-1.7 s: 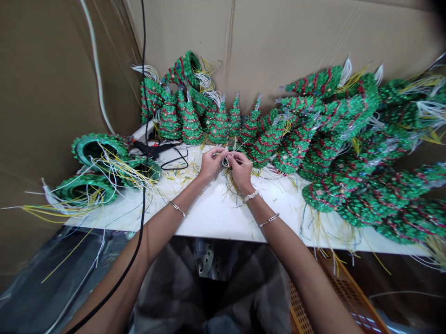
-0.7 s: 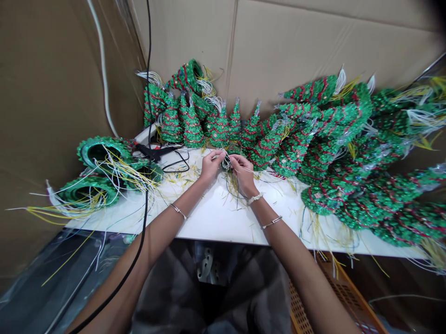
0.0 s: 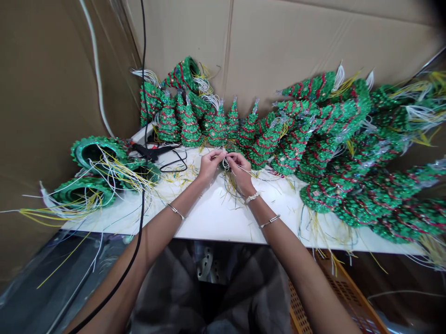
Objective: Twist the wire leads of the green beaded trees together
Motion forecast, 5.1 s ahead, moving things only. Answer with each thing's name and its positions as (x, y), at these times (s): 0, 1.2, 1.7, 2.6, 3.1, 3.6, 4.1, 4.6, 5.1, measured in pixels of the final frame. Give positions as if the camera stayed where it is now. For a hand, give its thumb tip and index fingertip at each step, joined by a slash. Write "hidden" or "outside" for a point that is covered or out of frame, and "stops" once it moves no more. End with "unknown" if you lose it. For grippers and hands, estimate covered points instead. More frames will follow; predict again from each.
right hand: (228, 157)/(227, 157) (227, 159)/(227, 160) (228, 157)/(227, 155) (228, 159)/(225, 156) (233, 154)/(230, 153) (229, 157)/(228, 157) (229, 157)/(226, 157) (228, 158)/(226, 156) (236, 152)/(230, 154)

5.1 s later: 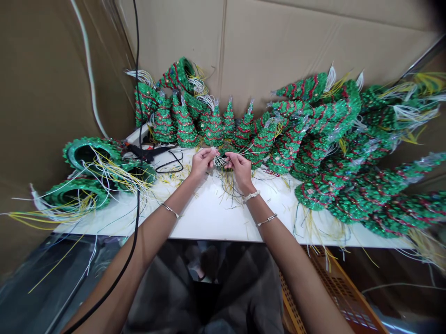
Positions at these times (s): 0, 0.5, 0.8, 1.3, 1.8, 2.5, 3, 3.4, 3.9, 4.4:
left hand: (218, 150)/(217, 152) (227, 158)/(227, 159) (224, 153)/(222, 154) (223, 152)/(222, 152) (221, 151)/(220, 152) (227, 157)/(225, 158) (228, 157)/(226, 158) (226, 155)/(224, 157) (226, 155)/(223, 157) (222, 152)/(221, 155)
right hand: (231, 152)/(225, 154) (223, 159)/(228, 171) (225, 155)/(224, 157) (224, 158)/(221, 156) (227, 155)/(225, 153) (225, 160)/(227, 169) (224, 161)/(227, 171) (227, 158)/(226, 166) (227, 155)/(227, 159) (225, 159)/(221, 156)

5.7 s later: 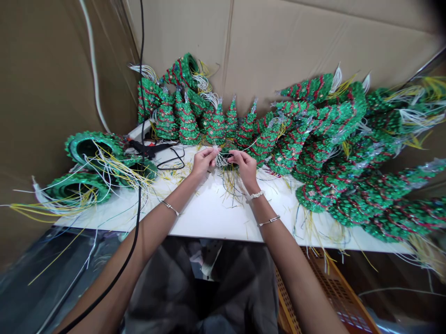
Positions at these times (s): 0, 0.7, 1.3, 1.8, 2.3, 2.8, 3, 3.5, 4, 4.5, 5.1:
left hand: (221, 150)/(220, 150) (225, 152)/(222, 153) (226, 153)/(223, 153) (227, 154)/(223, 154) (226, 156)/(223, 158) (227, 155)/(221, 159) (225, 150)/(221, 157) (226, 152)/(221, 158) (218, 148)/(224, 143) (212, 159)/(212, 162) (220, 161)/(218, 162)
right hand: (235, 151)/(230, 153) (226, 158)/(221, 154) (225, 160)/(221, 156) (226, 161)/(220, 156) (224, 158)/(218, 161) (221, 158)/(216, 163) (222, 157)/(217, 162) (222, 157)/(219, 164) (224, 157)/(222, 164) stops

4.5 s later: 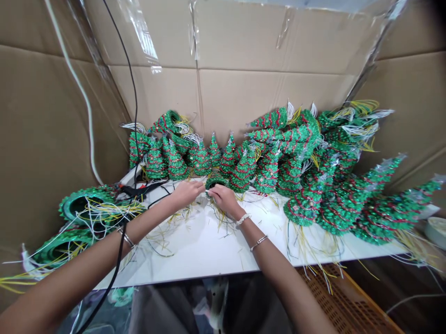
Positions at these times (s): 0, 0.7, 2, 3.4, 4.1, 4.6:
left hand: (200, 191)/(201, 194) (207, 193)/(206, 194) (199, 195)/(203, 195) (206, 189)/(207, 190) (216, 196)/(215, 198) (217, 199)/(218, 200)
right hand: (209, 192)/(209, 196) (211, 191)/(210, 193) (209, 193)/(209, 198) (213, 190)/(211, 194) (221, 183)/(218, 188) (225, 178)/(222, 185)

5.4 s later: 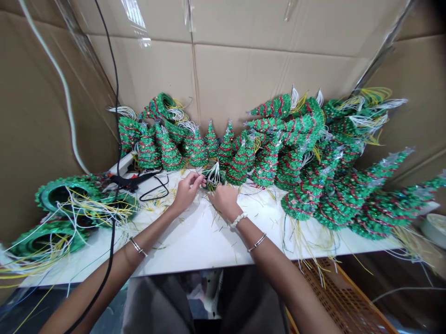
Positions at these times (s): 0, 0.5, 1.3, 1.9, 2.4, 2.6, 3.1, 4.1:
green beaded tree with white and yellow wire leads: (212, 177) (206, 177) (203, 175) (198, 178) (195, 174) (195, 174) (196, 173) (199, 174)
left hand: (204, 177)/(204, 180) (182, 176)/(183, 183) (201, 181)/(204, 179) (199, 182)/(204, 181) (196, 177)/(195, 180) (196, 176)/(194, 179) (192, 173)/(193, 173) (181, 169)/(181, 170)
right hand: (210, 194)/(218, 190) (210, 185)/(209, 192) (209, 186)/(209, 192) (211, 177)/(205, 176) (195, 183)/(192, 174) (196, 181)/(191, 181) (195, 177)/(192, 183) (200, 178)/(197, 183)

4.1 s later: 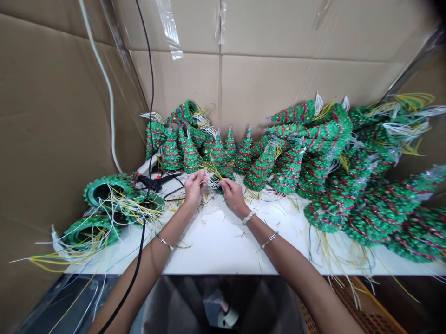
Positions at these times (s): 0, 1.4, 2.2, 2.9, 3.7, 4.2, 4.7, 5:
green beaded tree with white and yellow wire leads: (222, 178) (223, 179) (227, 176) (227, 178) (229, 177) stops
left hand: (206, 172)/(204, 173) (198, 169)/(196, 171) (191, 166)/(189, 169) (202, 169)/(201, 171) (186, 164)/(186, 167) (200, 168)/(200, 170) (198, 168)/(198, 171) (191, 165)/(191, 167)

